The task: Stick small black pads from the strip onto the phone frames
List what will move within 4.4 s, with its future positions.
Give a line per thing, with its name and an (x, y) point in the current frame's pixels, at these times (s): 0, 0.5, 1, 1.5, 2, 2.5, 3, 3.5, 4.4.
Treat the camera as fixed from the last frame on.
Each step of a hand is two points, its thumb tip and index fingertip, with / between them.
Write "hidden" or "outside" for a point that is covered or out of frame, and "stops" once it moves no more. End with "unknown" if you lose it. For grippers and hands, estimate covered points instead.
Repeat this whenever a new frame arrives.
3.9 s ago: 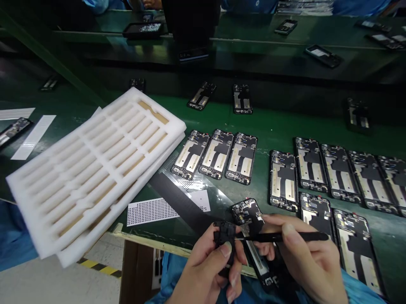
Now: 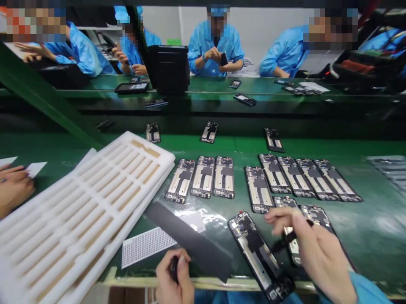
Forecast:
black tweezers: (291, 236) (209, 213) (166, 190) (163, 191) (183, 207) (197, 225) (221, 223) (239, 222) (254, 245)
small black plastic module: hidden hidden hidden hidden (144, 239) (160, 250) (126, 274) (164, 265) (220, 252)
right hand: (285, 210)/(269, 227) (202, 208)/(203, 216) (156, 190)/(161, 195) (154, 188)/(159, 194) (182, 201)/(176, 207) (195, 218)/(187, 219) unknown

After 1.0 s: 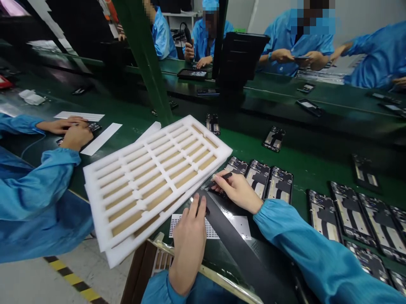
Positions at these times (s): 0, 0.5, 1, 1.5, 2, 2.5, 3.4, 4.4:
black tweezers: (219, 180) (215, 179) (250, 207) (270, 233) (287, 241) (299, 247) (344, 291) (369, 275)
small black plastic module: hidden hidden (202, 220) (225, 240) (192, 246) (224, 256) (283, 272) (253, 255)
left hand: (195, 215)/(203, 198) (195, 217)/(204, 200) (208, 214)/(215, 209) (231, 235)/(241, 229) (200, 238)/(204, 231) (232, 263)/(256, 241) (295, 277)/(295, 268) (258, 264)/(250, 233)
right hand: (211, 177)/(212, 183) (210, 174)/(209, 181) (252, 200)/(238, 203) (270, 225)/(256, 222) unknown

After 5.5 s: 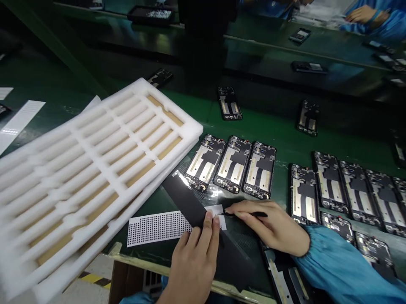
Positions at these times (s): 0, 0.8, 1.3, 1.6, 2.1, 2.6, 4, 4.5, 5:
black tweezers: (246, 215) (301, 241) (345, 287) hidden hidden hidden hidden hidden hidden
black and silver phone frame: (287, 274) (287, 274) (287, 274) (289, 268) (285, 265) (287, 265) (344, 125) stops
black and silver phone frame: (308, 117) (308, 117) (308, 117) (308, 117) (308, 117) (308, 117) hidden (339, 150) (277, 234)
small black plastic module: hidden (258, 289) (286, 301) outside (297, 299) (295, 301) hidden hidden hidden
left hand: (200, 241)/(218, 219) (251, 287)/(265, 265) unknown
right hand: (238, 216)/(224, 215) (303, 234)/(280, 230) (345, 285)/(327, 263) outside outside/(304, 294) outside/(302, 293) unknown

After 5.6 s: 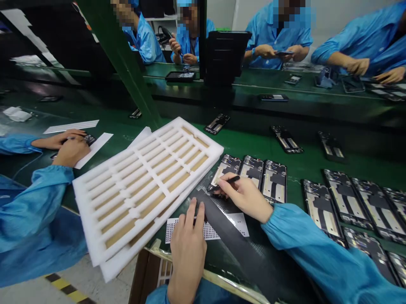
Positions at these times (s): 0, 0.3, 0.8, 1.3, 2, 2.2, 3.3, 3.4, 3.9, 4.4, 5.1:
black tweezers: (225, 183) (212, 179) (241, 207) (262, 229) (290, 239) (303, 216) (296, 242) (295, 241) (314, 256) (320, 261) (275, 225)
small black plastic module: (210, 243) (207, 234) (201, 218) (217, 226) (216, 234) (196, 236) hidden hidden (258, 247) (265, 251) hidden
left hand: (190, 226)/(202, 205) (189, 221)/(200, 199) (205, 213)/(215, 206) (226, 227)/(231, 215) (207, 221)/(217, 215) (200, 232)/(206, 217) (242, 258)/(254, 241) (243, 258)/(255, 240) (267, 249)/(272, 249) (275, 256)/(282, 251) (225, 247)/(235, 226)
right hand: (218, 181)/(217, 188) (204, 176)/(205, 182) (239, 200)/(228, 203) (257, 221)/(243, 219) (283, 227)/(268, 224) (290, 211)/(278, 215) (286, 238)/(277, 239) (286, 237)/(275, 236) (303, 250)/(287, 245) (309, 258)/(290, 245) (270, 223)/(261, 220)

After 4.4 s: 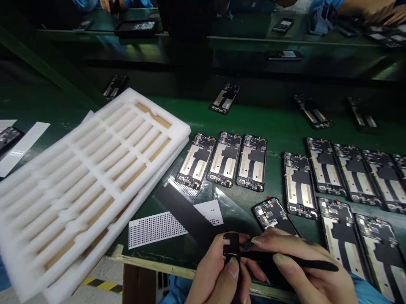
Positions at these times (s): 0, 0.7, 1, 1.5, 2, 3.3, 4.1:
black tweezers: (289, 261) (246, 214) (243, 213) (236, 206) (285, 201) hidden hidden
black and silver phone frame: (284, 232) (284, 232) (284, 232) (284, 232) (284, 232) (288, 237) (275, 233)
small black plastic module: (232, 247) hidden hidden hidden hidden (314, 280) (306, 273)
left hand: (240, 256)/(251, 243) (196, 241)/(206, 218) (202, 240)/(212, 217) (202, 242)/(213, 218) (191, 244)/(211, 217) (296, 287)/(304, 263) (304, 274)/(308, 252)
right hand: (277, 256)/(256, 244) (241, 212)/(231, 210) (238, 211)/(229, 213) (227, 207)/(219, 211) (275, 198)/(259, 197) unknown

